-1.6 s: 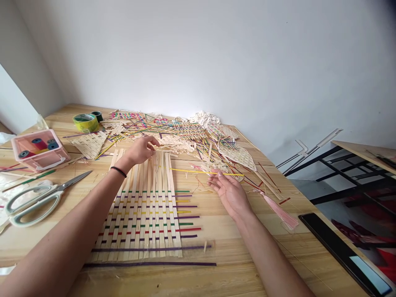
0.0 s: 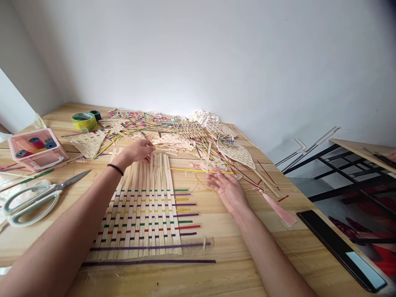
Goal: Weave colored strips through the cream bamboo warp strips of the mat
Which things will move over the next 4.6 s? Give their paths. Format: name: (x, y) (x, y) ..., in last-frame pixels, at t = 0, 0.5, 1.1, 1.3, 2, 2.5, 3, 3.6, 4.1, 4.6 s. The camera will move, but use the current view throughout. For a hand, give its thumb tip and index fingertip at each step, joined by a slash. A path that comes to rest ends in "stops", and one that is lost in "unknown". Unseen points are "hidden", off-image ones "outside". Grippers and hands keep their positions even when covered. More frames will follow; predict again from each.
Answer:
thin yellow bamboo strip: (198, 171) (197, 170) (196, 170) (196, 171) (194, 170) (193, 169) (191, 170) (191, 170) (190, 169) (187, 162)
left hand: (158, 151)/(154, 151) (157, 149)/(154, 150) (150, 145)/(148, 146) (149, 145)/(148, 147) (153, 142)/(153, 143) (150, 150)/(151, 144) (152, 147)/(150, 147) (150, 144)/(148, 140) (135, 184)/(139, 175) (136, 190)/(140, 181)
right hand: (214, 170)/(213, 170) (213, 170)/(212, 169) (213, 169)/(212, 169) (213, 170)/(212, 169) (218, 167)/(216, 169) (221, 168)/(218, 169) (218, 170)/(214, 170) (213, 170)/(206, 171) (212, 169)/(206, 169) (211, 160)/(215, 164)

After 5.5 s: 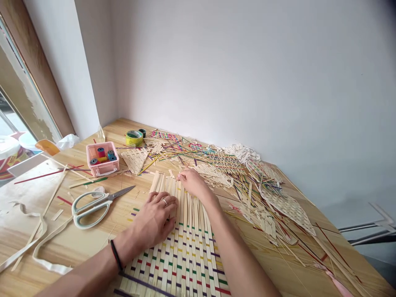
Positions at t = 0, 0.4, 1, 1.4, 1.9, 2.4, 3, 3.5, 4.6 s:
left hand: (173, 218)/(181, 211) (173, 218)/(180, 208) (172, 217)/(182, 202) stops
right hand: (179, 175)/(177, 183) (177, 175)/(178, 179) (177, 176)/(174, 173) (177, 178)/(175, 175) (183, 177)/(180, 174) (189, 181)/(187, 183) (211, 208)/(211, 205) (208, 197)/(207, 197) (180, 178)/(177, 180)

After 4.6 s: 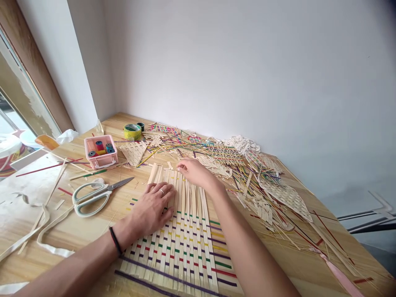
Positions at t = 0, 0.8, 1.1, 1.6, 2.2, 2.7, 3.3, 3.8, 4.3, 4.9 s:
right hand: (178, 169)/(176, 171) (171, 167)/(171, 172) (169, 168)/(169, 167) (172, 166)/(171, 164) (183, 165)/(181, 164) (210, 187)/(209, 185) (208, 187)/(209, 187) (205, 186)/(206, 187) (206, 182)/(206, 184) (170, 166)/(166, 170)

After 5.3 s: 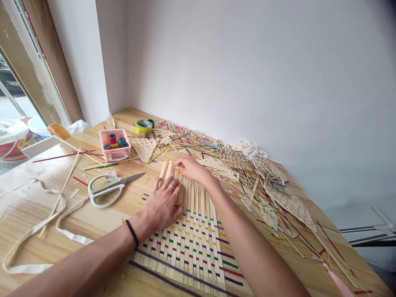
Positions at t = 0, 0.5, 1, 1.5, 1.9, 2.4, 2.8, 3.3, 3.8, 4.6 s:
right hand: (177, 168)/(175, 169) (174, 165)/(173, 164) (180, 163)/(177, 160) (224, 188)/(222, 186) (223, 191)/(224, 191) (223, 190)/(223, 192) stops

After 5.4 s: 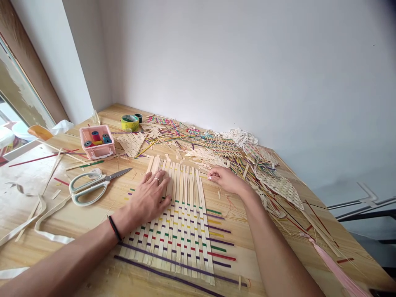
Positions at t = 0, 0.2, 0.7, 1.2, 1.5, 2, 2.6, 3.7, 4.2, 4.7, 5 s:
left hand: (169, 195)/(171, 181) (169, 195)/(171, 181) (169, 196)/(171, 181) (170, 196)/(170, 182) (171, 196)/(170, 181) (169, 192)/(169, 174) (165, 189)/(167, 179) (153, 181)/(157, 169) (150, 179)/(153, 166) (149, 178)/(154, 169) (149, 178)/(154, 169)
right hand: (209, 177)/(208, 180) (208, 177)/(208, 180) (207, 171)/(207, 174) (163, 157)/(158, 157) (161, 159)/(158, 162) (161, 156)/(159, 155) (161, 153)/(161, 155) (161, 154)/(162, 156) (160, 154)/(162, 154) (155, 159)/(159, 162) (155, 161)/(159, 164)

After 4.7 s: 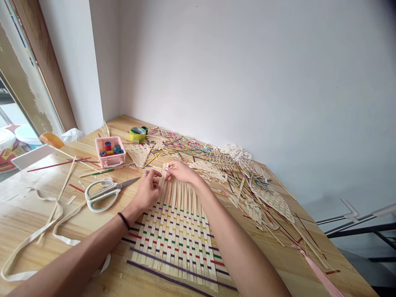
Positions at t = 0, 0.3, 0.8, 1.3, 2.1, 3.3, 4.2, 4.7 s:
left hand: (156, 187)/(161, 179) (157, 187)/(162, 179) (156, 188)/(161, 180) (166, 184)/(164, 181) (162, 191)/(166, 183) (164, 189)/(168, 179) (164, 194)/(171, 188) (171, 197)/(174, 190)
right hand: (162, 169)/(165, 172) (161, 171)/(165, 174) (164, 171)/(166, 174) (165, 171)/(166, 174) (217, 192)/(215, 193) (216, 190)/(214, 194) (216, 189)/(214, 192) (177, 170)/(172, 171)

